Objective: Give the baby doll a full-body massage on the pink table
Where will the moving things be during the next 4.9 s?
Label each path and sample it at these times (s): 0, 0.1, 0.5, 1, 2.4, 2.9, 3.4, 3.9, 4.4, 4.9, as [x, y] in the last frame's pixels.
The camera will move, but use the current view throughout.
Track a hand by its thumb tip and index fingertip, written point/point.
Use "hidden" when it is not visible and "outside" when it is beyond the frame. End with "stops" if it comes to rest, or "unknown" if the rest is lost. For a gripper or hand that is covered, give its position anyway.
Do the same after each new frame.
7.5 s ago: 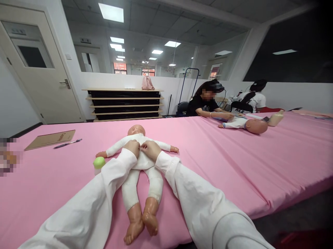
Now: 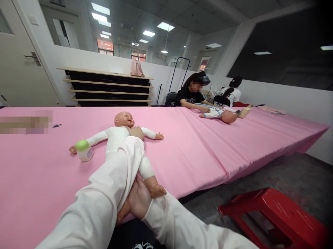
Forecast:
baby doll with white cloth body: hidden [123, 144] [122, 142] [122, 142] [121, 136] [174, 138] [198, 135] stops

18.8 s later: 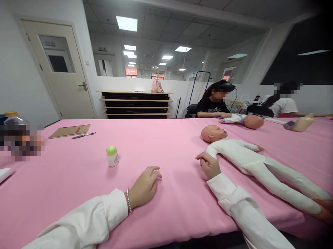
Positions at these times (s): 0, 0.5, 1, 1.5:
left hand: [155, 182]/[163, 179] [159, 186]/[165, 187] stops

